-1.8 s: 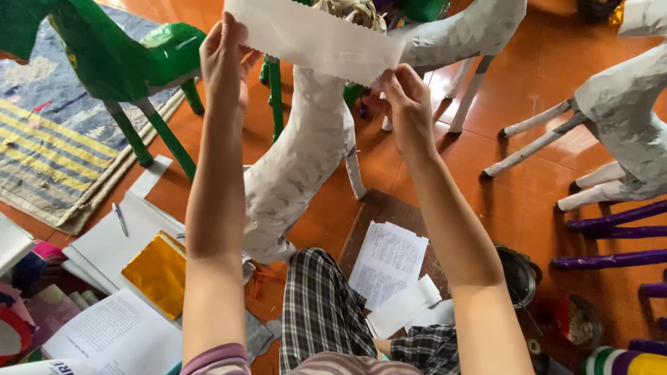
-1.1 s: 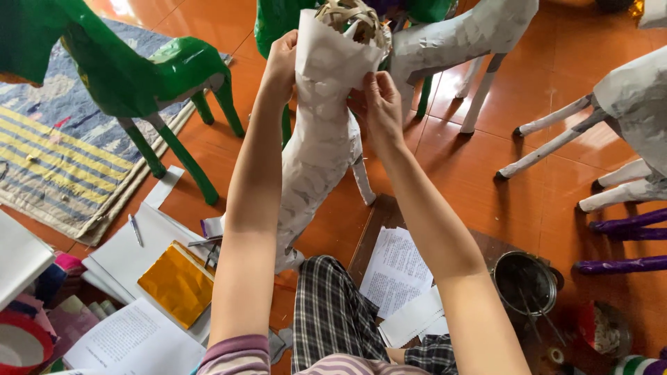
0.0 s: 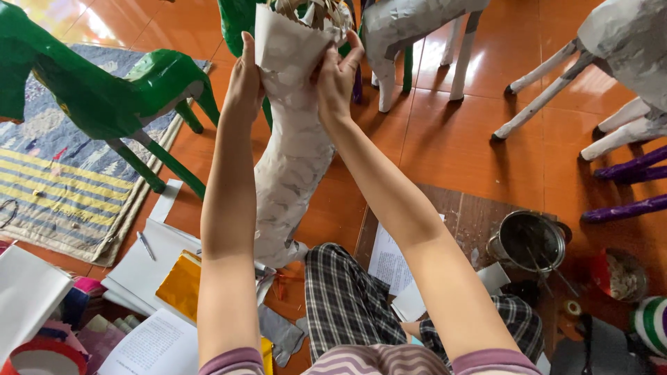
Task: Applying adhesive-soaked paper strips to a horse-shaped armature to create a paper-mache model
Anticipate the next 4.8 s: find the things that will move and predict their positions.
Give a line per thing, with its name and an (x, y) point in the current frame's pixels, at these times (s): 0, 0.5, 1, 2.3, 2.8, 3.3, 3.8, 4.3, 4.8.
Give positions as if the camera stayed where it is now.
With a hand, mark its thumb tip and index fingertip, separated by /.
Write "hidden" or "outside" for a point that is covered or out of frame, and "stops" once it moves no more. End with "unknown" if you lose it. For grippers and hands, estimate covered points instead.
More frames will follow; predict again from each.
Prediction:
white paper-mache horse with woven bamboo head: (292, 156) (292, 156) (280, 143) (477, 154) (471, 146) (443, 203) stops
white serrated paper strip: (290, 47) (304, 35) hidden hidden hidden hidden hidden hidden hidden
white serrated paper strip: (410, 302) (410, 302) (410, 302) (410, 302) (410, 302) (410, 302) (410, 302) (423, 285) (427, 281)
thin glue brush: (538, 269) (538, 269) (538, 269) (538, 269) (538, 269) (527, 248) (522, 257) (498, 257) (496, 292)
left hand: (245, 34)/(273, 64) (249, 123)/(233, 103) (355, 155)/(340, 145) (427, 209)/(427, 176) (407, 212)/(408, 189) (391, 265)/(389, 256) (399, 298)/(393, 285) (389, 291)/(388, 292) (398, 288)/(395, 290)
right hand: (333, 51)/(348, 29) (403, 130)/(397, 126) (517, 332)/(504, 319) (463, 210)/(478, 196) (461, 216)/(474, 200) (505, 259)/(514, 254) (527, 281)/(522, 269) (496, 277)/(484, 275) (500, 309)/(494, 303)

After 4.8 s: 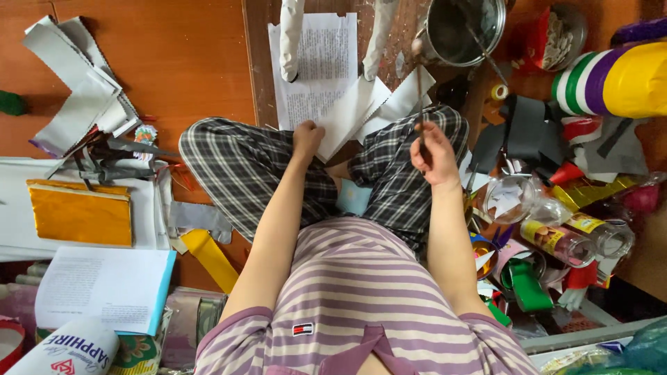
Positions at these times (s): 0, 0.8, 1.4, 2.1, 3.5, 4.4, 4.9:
white serrated paper strip: (346, 117) (326, 98) (323, 92) (352, 123) hidden hidden hidden
thin glue brush: (421, 109) (334, 76) (335, 163) hidden (470, 72) stops
left hand: (320, 130)/(318, 132) (326, 123)/(324, 122) (326, 131)/(323, 125) (329, 99)/(334, 102) unknown
right hand: (425, 130)/(418, 125) (355, 120)/(349, 103) (360, 195)/(351, 183) (368, 111)/(375, 97) unknown

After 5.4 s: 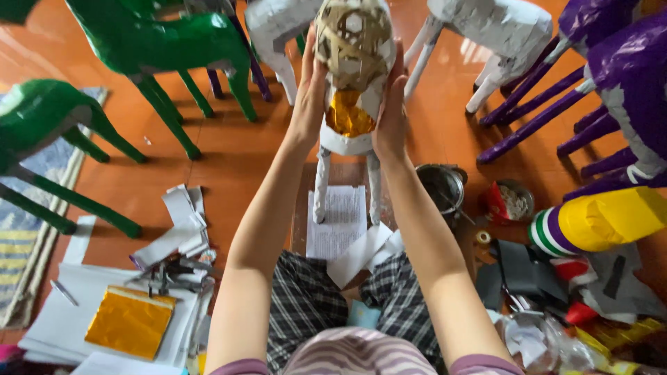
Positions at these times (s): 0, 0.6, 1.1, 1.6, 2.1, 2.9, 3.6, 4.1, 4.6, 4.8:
white serrated paper strip: (354, 257) (354, 257) (369, 250) (372, 247) (371, 246) (347, 232) (351, 235) (351, 234) (351, 235) (351, 228)
thin glue brush: (444, 217) (444, 217) (444, 217) (444, 217) (444, 217) (414, 212) (356, 226) (358, 257) (359, 274) (425, 230)
left hand: (318, 62)/(312, 25) (287, 170)/(288, 165) (349, 271)/(342, 257) (357, 270)/(354, 251) (350, 265)/(345, 263) (347, 254)/(339, 254) (352, 259)/(347, 257) (356, 275)/(351, 267) (344, 254)/(344, 257) (353, 246)/(353, 243)
right hand: (404, 77)/(400, 39) (423, 196)/(419, 187) (388, 243)/(387, 239) (396, 233)/(397, 237) (378, 237)/(381, 238) (412, 228)/(412, 220) (372, 253)/(366, 241) (377, 285)/(371, 276) (381, 307)/(373, 294) (434, 261)/(431, 250)

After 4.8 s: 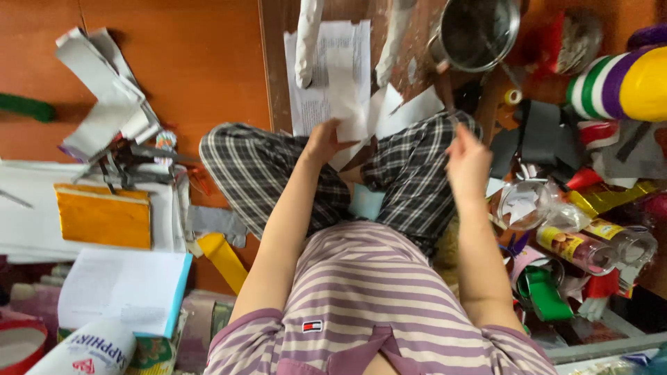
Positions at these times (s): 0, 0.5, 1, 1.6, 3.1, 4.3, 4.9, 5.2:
white serrated paper strip: (344, 96) (369, 93) outside hidden hidden hidden hidden hidden
white serrated paper strip: (380, 112) (380, 112) (380, 112) (380, 112) (380, 112) (380, 112) (367, 129) (372, 130)
thin glue brush: (455, 109) (467, 76) stops
left hand: (348, 121)/(345, 114) (350, 98)/(357, 101) (273, 52)/(262, 39) unknown
right hand: (453, 145)/(451, 129) (387, 104)/(387, 104) outside unknown

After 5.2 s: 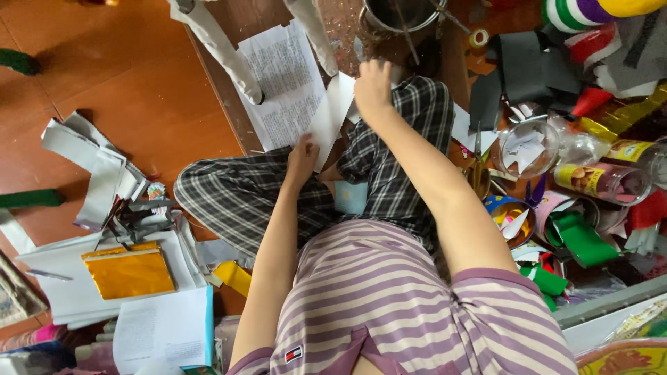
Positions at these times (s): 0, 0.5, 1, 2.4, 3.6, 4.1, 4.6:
white serrated paper strip: (330, 118) (325, 120) (327, 106) (272, 104) (299, 104) stops
thin glue brush: (407, 37) (407, 37) (407, 37) (394, 39) (313, 101) (313, 120) (333, 146)
left hand: (318, 145)/(312, 133) (313, 143)/(312, 142) (319, 115)/(313, 124) (277, 116)/(278, 103) (314, 115)/(307, 107) (315, 116)/(315, 113) (308, 109)/(307, 104)
right hand: (360, 92)/(364, 89) (388, 81)/(388, 70) (450, 132)/(473, 111) (394, 72)/(399, 47) (339, 115)/(334, 108) (340, 142)/(334, 126) (370, 162)/(362, 154)

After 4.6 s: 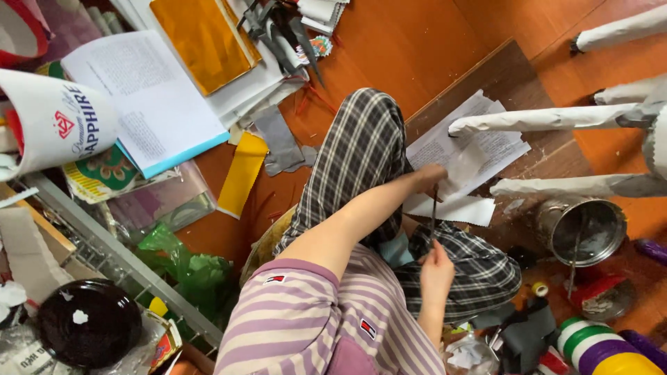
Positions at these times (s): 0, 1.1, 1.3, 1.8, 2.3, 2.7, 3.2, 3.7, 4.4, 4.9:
white serrated paper strip: (461, 169) (549, 232) (660, 266) hidden hidden hidden hidden hidden hidden hidden
white serrated paper strip: (450, 208) (450, 208) (450, 208) (450, 208) (450, 208) (450, 208) (450, 208) (450, 208) (475, 213) (462, 210)
left hand: (451, 175)/(447, 168) (510, 203)/(524, 186) (589, 217)/(596, 208) unknown
right hand: (436, 253)/(436, 242) (612, 270)/(601, 265) outside unknown

